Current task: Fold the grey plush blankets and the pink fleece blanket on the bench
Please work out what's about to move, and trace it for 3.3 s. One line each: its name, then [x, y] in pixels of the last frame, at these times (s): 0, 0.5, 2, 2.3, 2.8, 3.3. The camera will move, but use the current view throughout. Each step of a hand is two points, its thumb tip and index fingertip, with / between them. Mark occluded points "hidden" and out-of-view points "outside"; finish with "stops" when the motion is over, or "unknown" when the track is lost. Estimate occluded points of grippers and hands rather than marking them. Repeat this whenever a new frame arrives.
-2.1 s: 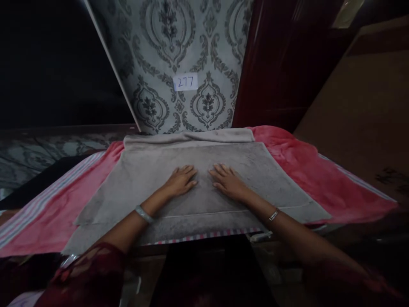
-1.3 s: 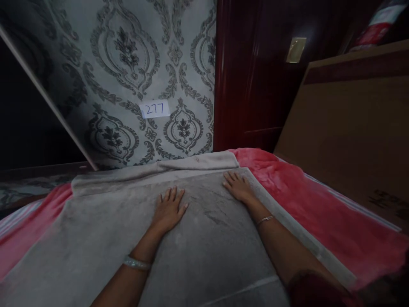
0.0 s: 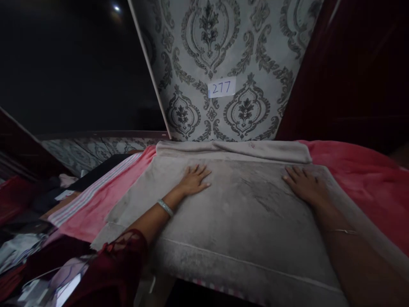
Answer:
left hand: [207, 182]/[208, 169] [208, 183]/[207, 171] [267, 253]/[276, 225] [246, 265]/[258, 240] [203, 242]/[210, 221] [155, 225]/[151, 207]
right hand: [284, 176]/[285, 169] [273, 181]/[271, 171] [326, 235]/[317, 215] [309, 232]/[308, 208] [310, 242]/[311, 218] [344, 256]/[345, 233]

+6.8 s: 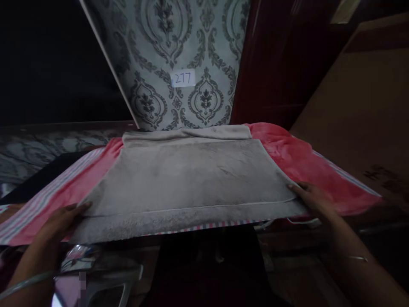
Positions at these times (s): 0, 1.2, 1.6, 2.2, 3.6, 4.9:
small grey plush blanket with a band: [193, 173] [195, 177] [203, 175] [204, 174] [204, 176] [208, 172]
left hand: [93, 199]/[87, 209] [127, 168]/[133, 169] [183, 202]/[188, 183] [183, 201]/[191, 185] [182, 201]/[191, 192] [194, 201]/[203, 195]

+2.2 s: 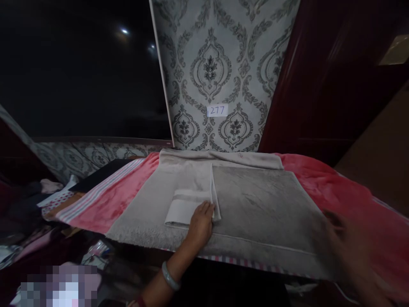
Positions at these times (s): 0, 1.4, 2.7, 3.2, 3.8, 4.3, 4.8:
left hand: [205, 221]/[215, 206] [205, 220]/[215, 214] [217, 224]/[227, 220] [222, 225]/[229, 222] [219, 225]/[227, 221] [219, 228]/[227, 223] [207, 211]/[207, 192]
right hand: [321, 217]/[317, 211] [216, 171]/[215, 174] [221, 172]/[222, 173] [223, 173]/[223, 173] [223, 172]/[222, 174] [223, 173]/[222, 172] [205, 173]/[205, 165]

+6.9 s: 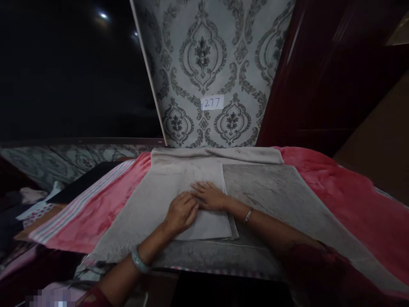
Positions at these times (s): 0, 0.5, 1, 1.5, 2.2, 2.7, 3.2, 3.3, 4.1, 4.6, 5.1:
small grey plush blanket with a band: [235, 196] [235, 196] [235, 196] [235, 196] [228, 194] [230, 194] [230, 195] [231, 194] [229, 200] [219, 200] [220, 200]
left hand: [196, 204]/[200, 206] [222, 177]/[222, 168] [222, 174]/[223, 166] [226, 175]/[224, 167] [265, 238]/[275, 222] [275, 232]/[284, 228] [273, 229]/[283, 232] [273, 231]/[284, 232] [208, 178]/[211, 179] [207, 178]/[204, 175] [215, 161]/[216, 161]
right hand: [194, 208]/[188, 193] [199, 240]/[188, 214] [205, 241]/[194, 226] [224, 257]/[216, 234] [364, 233]/[349, 226] [358, 230]/[360, 235] unknown

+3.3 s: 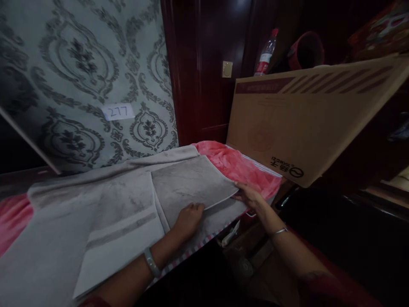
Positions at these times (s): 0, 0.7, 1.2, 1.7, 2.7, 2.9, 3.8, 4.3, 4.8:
small grey plush blanket with a band: [163, 203] [158, 211] [150, 217] [152, 215] [145, 217] [147, 218] [143, 220] stops
left hand: [197, 216]/[205, 213] [129, 199]/[134, 198] [129, 200]/[127, 198] [138, 178]/[139, 177] [121, 169]/[121, 170] [118, 180]/[117, 182] [114, 212]/[115, 201] unknown
right hand: [233, 184]/[233, 185] [181, 180]/[178, 182] [142, 258]/[124, 247] [145, 246]/[126, 239] [121, 259]/[99, 259] [115, 274]/[99, 272] [111, 262]/[99, 267] [139, 239]/[133, 235] [163, 219]/[160, 210]

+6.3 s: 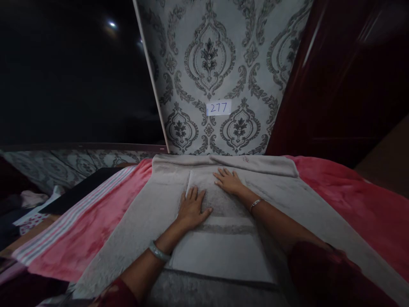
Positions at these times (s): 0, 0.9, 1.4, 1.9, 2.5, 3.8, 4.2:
small grey plush blanket with a band: [220, 217] [220, 217] [220, 217] [220, 217] [222, 220] [227, 233] [227, 233]
left hand: [209, 208]/[203, 191] [207, 185]/[203, 175] [218, 224]/[221, 204] [210, 234]/[215, 212] [182, 233]/[179, 215] [193, 221]/[198, 209] [213, 203]/[214, 189]
right hand: [215, 183]/[213, 175] [229, 180]/[229, 173] [229, 214]/[227, 197] [246, 224]/[238, 206] [263, 245]/[253, 223] [241, 247]/[230, 227] [199, 296]/[183, 260]

